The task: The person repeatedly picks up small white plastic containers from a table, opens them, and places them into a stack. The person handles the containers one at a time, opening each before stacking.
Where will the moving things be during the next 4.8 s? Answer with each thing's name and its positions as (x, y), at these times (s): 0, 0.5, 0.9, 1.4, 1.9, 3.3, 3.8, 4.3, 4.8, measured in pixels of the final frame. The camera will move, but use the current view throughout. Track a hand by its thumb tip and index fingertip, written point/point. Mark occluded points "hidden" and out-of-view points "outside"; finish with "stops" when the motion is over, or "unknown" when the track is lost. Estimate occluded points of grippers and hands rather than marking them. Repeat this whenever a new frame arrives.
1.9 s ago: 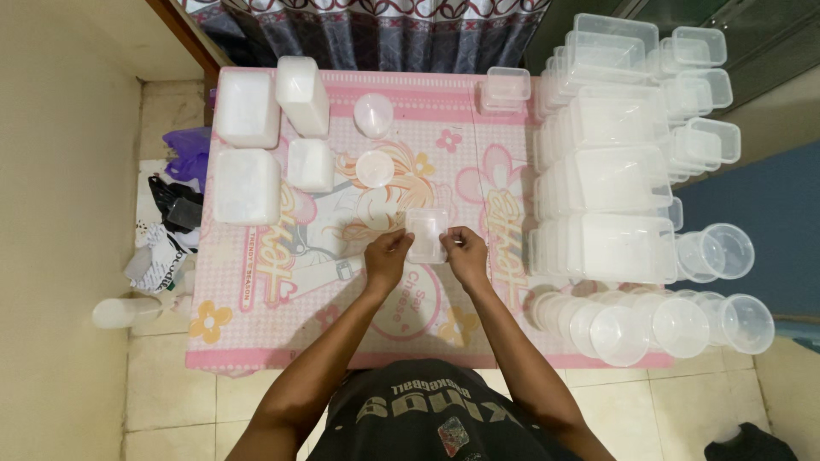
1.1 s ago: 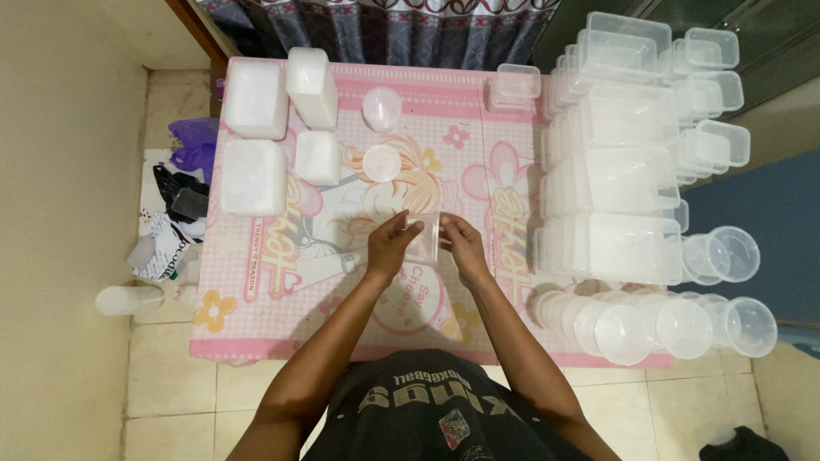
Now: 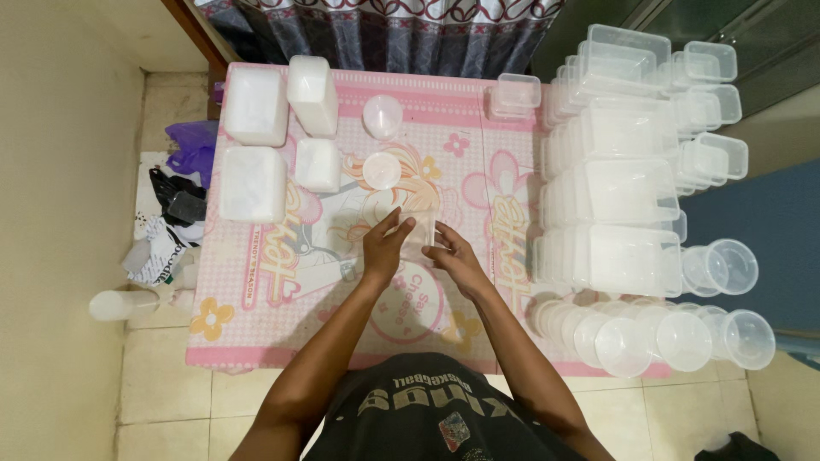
small clear rectangular plastic container: (416, 236) (419, 230) (423, 230) (422, 231) (422, 232) (400, 249) (395, 254) stops
small clear rectangular plastic lid: (430, 234) (437, 230) (448, 233) (442, 235) (443, 238) (448, 250) (446, 259) (447, 255) (434, 258)
left hand: (411, 222)/(398, 208) (418, 233)/(410, 213) (421, 237)/(419, 215) (420, 236)/(405, 218) (416, 235)/(404, 218) (391, 259)/(386, 251) (385, 260)/(386, 253) (387, 261)/(377, 247) (381, 264)/(379, 248)
right hand: (428, 249)/(433, 222) (437, 241)/(432, 223) (446, 244)/(444, 219) (439, 258)/(432, 218) (442, 263)/(430, 225) (455, 257)/(455, 251) (447, 264)/(465, 259) (440, 260)/(454, 246) (410, 267)/(414, 243)

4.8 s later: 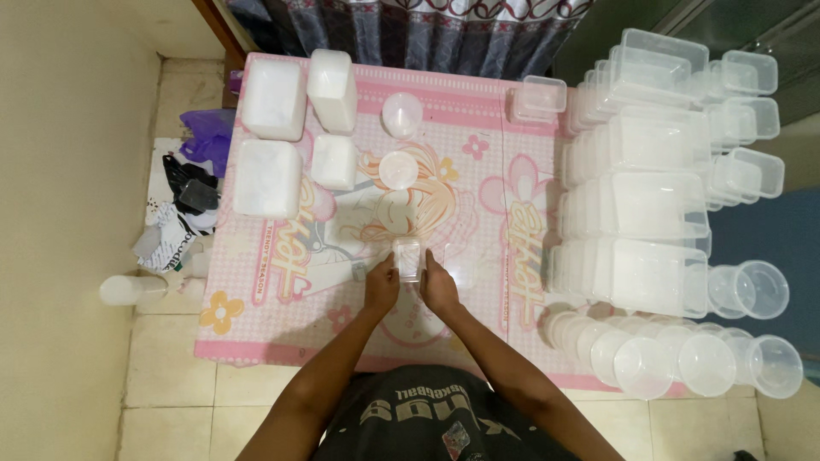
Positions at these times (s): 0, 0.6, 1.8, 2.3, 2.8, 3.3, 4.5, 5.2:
small clear rectangular plastic container: (407, 259) (405, 249) (320, 63) (324, 66) (319, 63) (330, 71) stops
small clear rectangular plastic lid: (450, 265) hidden hidden hidden hidden hidden (460, 268) (416, 241)
left hand: (395, 269)/(393, 252) (390, 258)/(386, 240) (296, 69)/(293, 58) (302, 72)/(301, 62) (303, 80)/(296, 63) (377, 209)/(374, 195) (448, 269)/(444, 257) (398, 239)/(394, 229)
right hand: (424, 272)/(429, 248) (421, 256)/(427, 235) (336, 71)/(342, 47) (338, 77)/(346, 56) (340, 86)/(354, 62) (436, 212)/(445, 193) (477, 267)/(482, 261) (432, 239)/(437, 233)

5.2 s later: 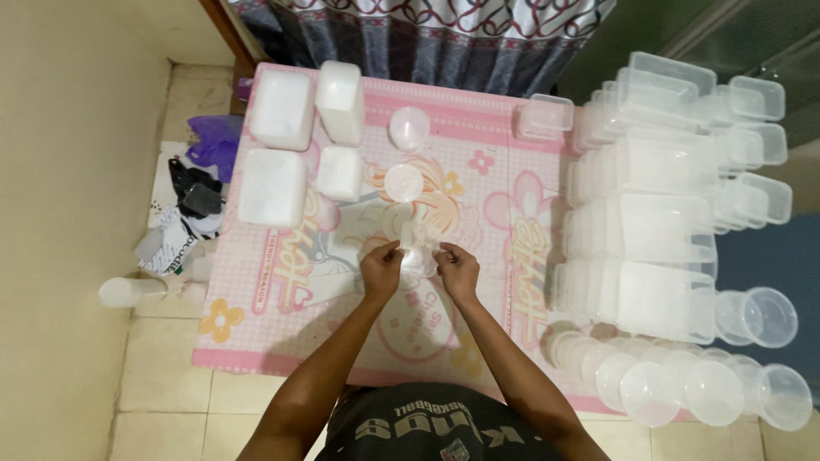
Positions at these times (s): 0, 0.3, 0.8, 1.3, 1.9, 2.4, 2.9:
small clear rectangular plastic lid: (419, 254) (385, 229) (344, 169) stops
left hand: (401, 251)/(397, 241) (366, 229)/(362, 221) (326, 175)/(325, 168) (323, 169)/(321, 164) (328, 186)/(320, 173) (417, 264)/(414, 253) (465, 251)/(462, 239)
right hand: (435, 252)/(440, 246) (401, 228)/(406, 221) (362, 175)/(369, 168) (356, 171)/(364, 164) (375, 177)/(383, 170) (464, 251)/(474, 240) (512, 246)/(526, 235)

